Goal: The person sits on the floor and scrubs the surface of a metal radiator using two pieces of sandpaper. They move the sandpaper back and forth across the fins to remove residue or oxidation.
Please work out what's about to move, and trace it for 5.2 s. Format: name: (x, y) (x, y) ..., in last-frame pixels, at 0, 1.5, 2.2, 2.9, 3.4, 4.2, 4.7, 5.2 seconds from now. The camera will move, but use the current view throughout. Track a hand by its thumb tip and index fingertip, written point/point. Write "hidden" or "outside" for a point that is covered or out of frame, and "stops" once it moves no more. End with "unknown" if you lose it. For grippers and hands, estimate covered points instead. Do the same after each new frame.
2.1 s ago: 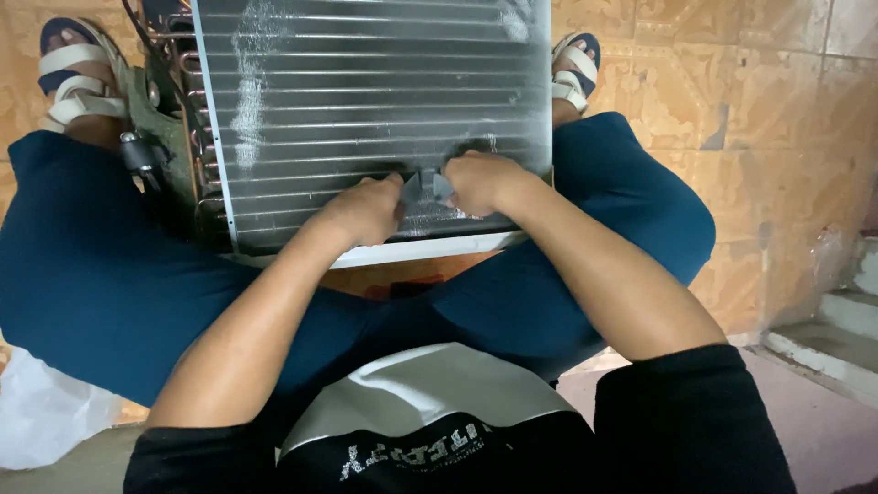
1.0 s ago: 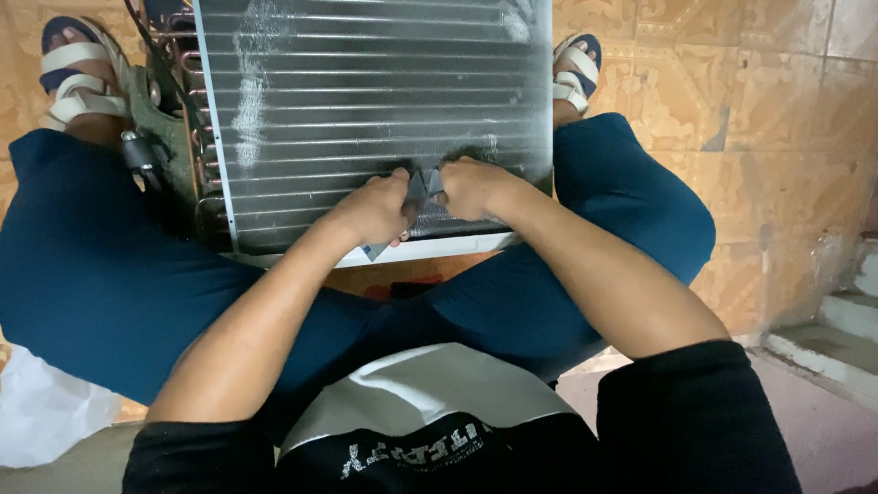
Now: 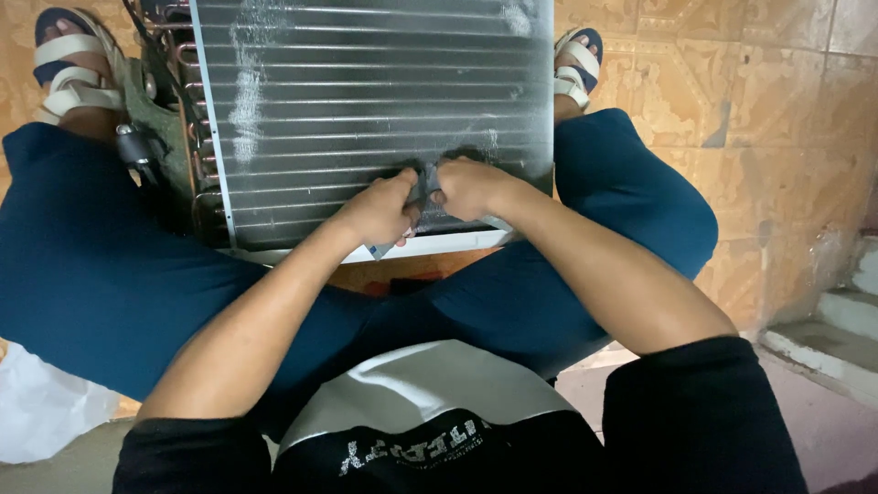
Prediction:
gray sandpaper strip: (416, 193) (419, 182) (417, 180) (417, 182) (417, 179) (416, 179) (419, 181) (412, 176)
left hand: (412, 218)/(416, 200) (408, 208)/(405, 175) (405, 211)/(403, 175) (409, 209)/(403, 176) (408, 208)/(406, 179) (409, 205)/(405, 181) (411, 207)/(407, 173) (412, 193)/(417, 171)
right hand: (437, 197)/(450, 195) (443, 187)/(456, 173) (442, 186)/(452, 172) (442, 186)/(455, 180) (444, 188)/(456, 183) (445, 187)/(453, 176) (440, 191)/(448, 181) (443, 177)/(448, 162)

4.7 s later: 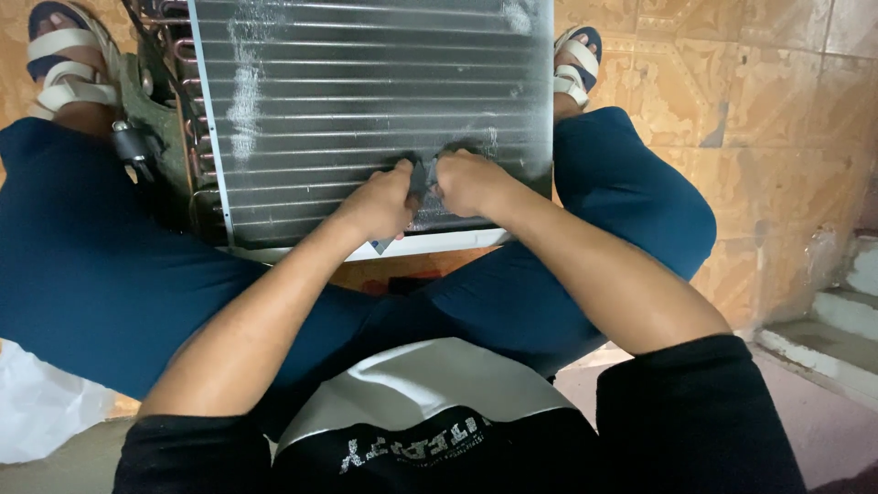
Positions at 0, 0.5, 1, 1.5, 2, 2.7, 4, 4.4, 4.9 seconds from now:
gray sandpaper strip: (417, 181) (410, 176) (398, 169) (406, 176) (395, 163) (349, 125) (373, 128) stops
gray sandpaper strip: (434, 173) (436, 162) (434, 171) (432, 165) (441, 158) (448, 146) (409, 119) stops
left hand: (409, 207)/(405, 173) (411, 193)/(416, 171) (385, 190)/(384, 154) (399, 201)/(398, 170) (383, 193)/(382, 158) (324, 147)/(327, 116) (367, 149)/(362, 122) (367, 149)/(362, 121) (369, 151)/(367, 126)
right hand: (439, 191)/(446, 181) (442, 177)/(446, 162) (440, 187)/(435, 160) (438, 180)/(440, 152) (449, 174)/(455, 146) (451, 162)/(477, 154) (417, 132)/(425, 122) (419, 132)/(426, 127) (417, 129)/(421, 130)

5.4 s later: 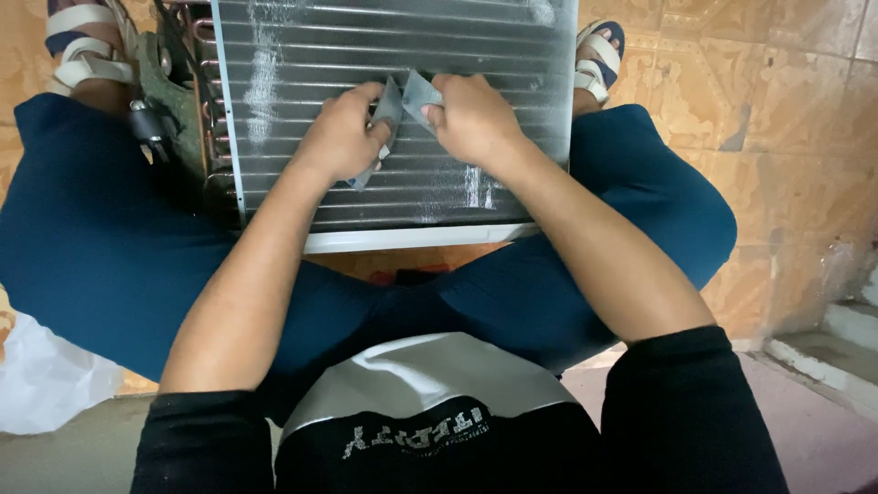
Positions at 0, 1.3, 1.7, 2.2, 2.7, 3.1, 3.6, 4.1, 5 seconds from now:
gray sandpaper strip: (387, 113) (389, 114) (382, 98) (395, 131) (430, 175) (451, 191) (452, 190) (461, 197) (461, 200)
gray sandpaper strip: (421, 97) (421, 108) (420, 85) (432, 129) (473, 161) (495, 174) (490, 176) (491, 182) (486, 186)
left hand: (380, 131)/(381, 94) (381, 138)/(378, 101) (374, 120)/(382, 81) (372, 153)/(381, 133) (428, 199)/(424, 176) (449, 207)/(442, 184) (452, 207)/(448, 189) (458, 216)/(456, 202) (458, 218)/(455, 204)
right hand: (435, 109)/(439, 98) (432, 118)/(437, 109) (433, 95)/(437, 84) (469, 139)/(461, 136) (487, 185)/(479, 151) (503, 188)/(517, 192) (498, 196)/(504, 164) (501, 197)/(509, 189) (495, 202)/(500, 192)

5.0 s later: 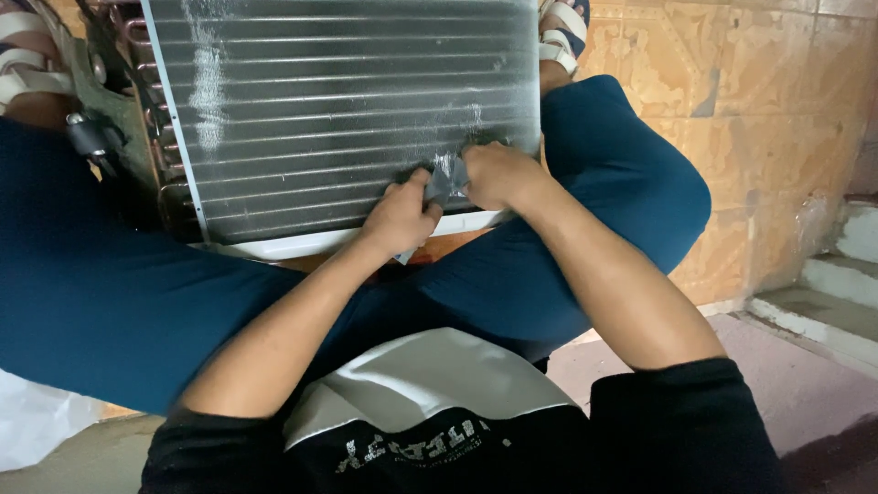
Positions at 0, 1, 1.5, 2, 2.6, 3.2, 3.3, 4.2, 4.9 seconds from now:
right hand: (469, 188)/(475, 176) (467, 183)/(477, 181) (463, 193)/(470, 178) (464, 177)/(475, 157) (470, 176)/(473, 161) (464, 178)/(472, 173) (463, 179)/(472, 176) (464, 180)/(475, 180) (463, 180)/(469, 176)

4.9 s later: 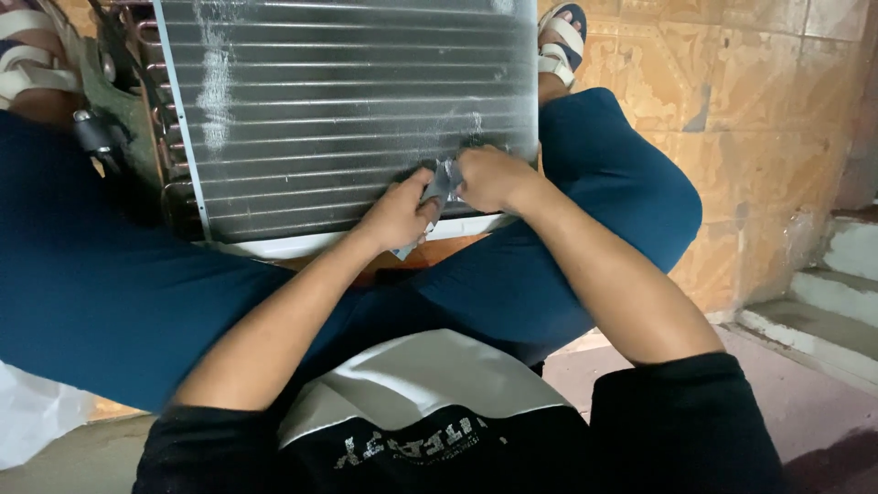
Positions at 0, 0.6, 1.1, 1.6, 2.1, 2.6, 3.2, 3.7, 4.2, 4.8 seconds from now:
gray sandpaper strip: (435, 188) (432, 177) (434, 178) (434, 176) (434, 175) (433, 176) (434, 176) (436, 166) (431, 173) (434, 173)
gray sandpaper strip: (454, 173) (455, 161) stops
left hand: (436, 203)/(434, 185) (430, 194)/(427, 175) (432, 194)/(430, 177) (433, 191)/(434, 174) (430, 194)/(429, 175) (433, 193)/(433, 176) (432, 191)/(435, 174) (431, 181)/(440, 166) (428, 189)/(428, 172) (434, 187)/(437, 174)
right hand: (461, 184)/(467, 180) (466, 168)/(472, 162) (468, 168)/(473, 166) (466, 174)/(468, 170) (464, 177)/(464, 164) (460, 179)/(463, 172) (458, 170)/(464, 169) (464, 162)/(473, 163) stops

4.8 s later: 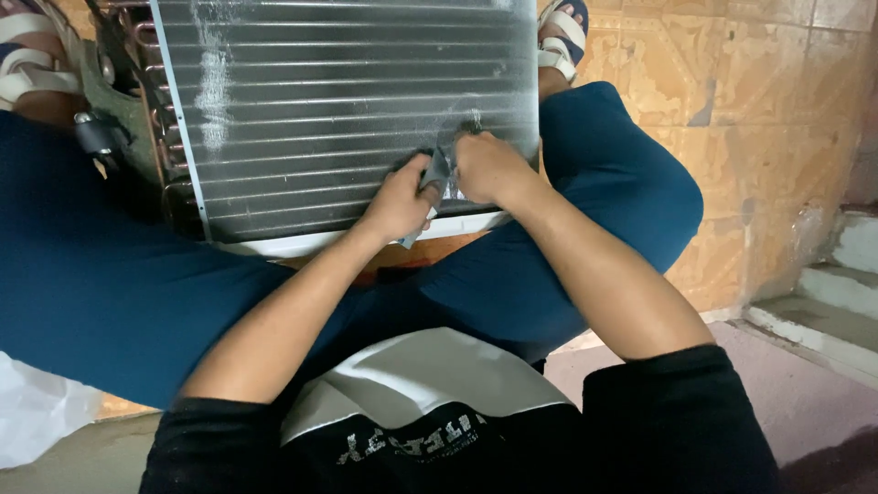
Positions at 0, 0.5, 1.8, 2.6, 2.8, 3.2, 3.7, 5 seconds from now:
gray sandpaper strip: (435, 173) (434, 163) (434, 168) (436, 168) (434, 154) (431, 164) stops
gray sandpaper strip: (451, 156) (454, 145) (454, 151) (452, 151) (456, 138) (453, 147) stops
left hand: (434, 186)/(438, 173) (428, 178)/(435, 161) (429, 185)/(430, 167) (432, 184)/(439, 167) (429, 170)/(436, 151) (426, 180)/(426, 161) (431, 182)/(426, 161) (431, 177)/(440, 163)
right hand: (467, 166)/(468, 164) (467, 161)/(465, 140) (467, 163)/(469, 153) (459, 166)/(460, 146) (467, 145)/(471, 125) (464, 162)/(466, 145) (464, 155)/(468, 146) (459, 162)/(463, 148)

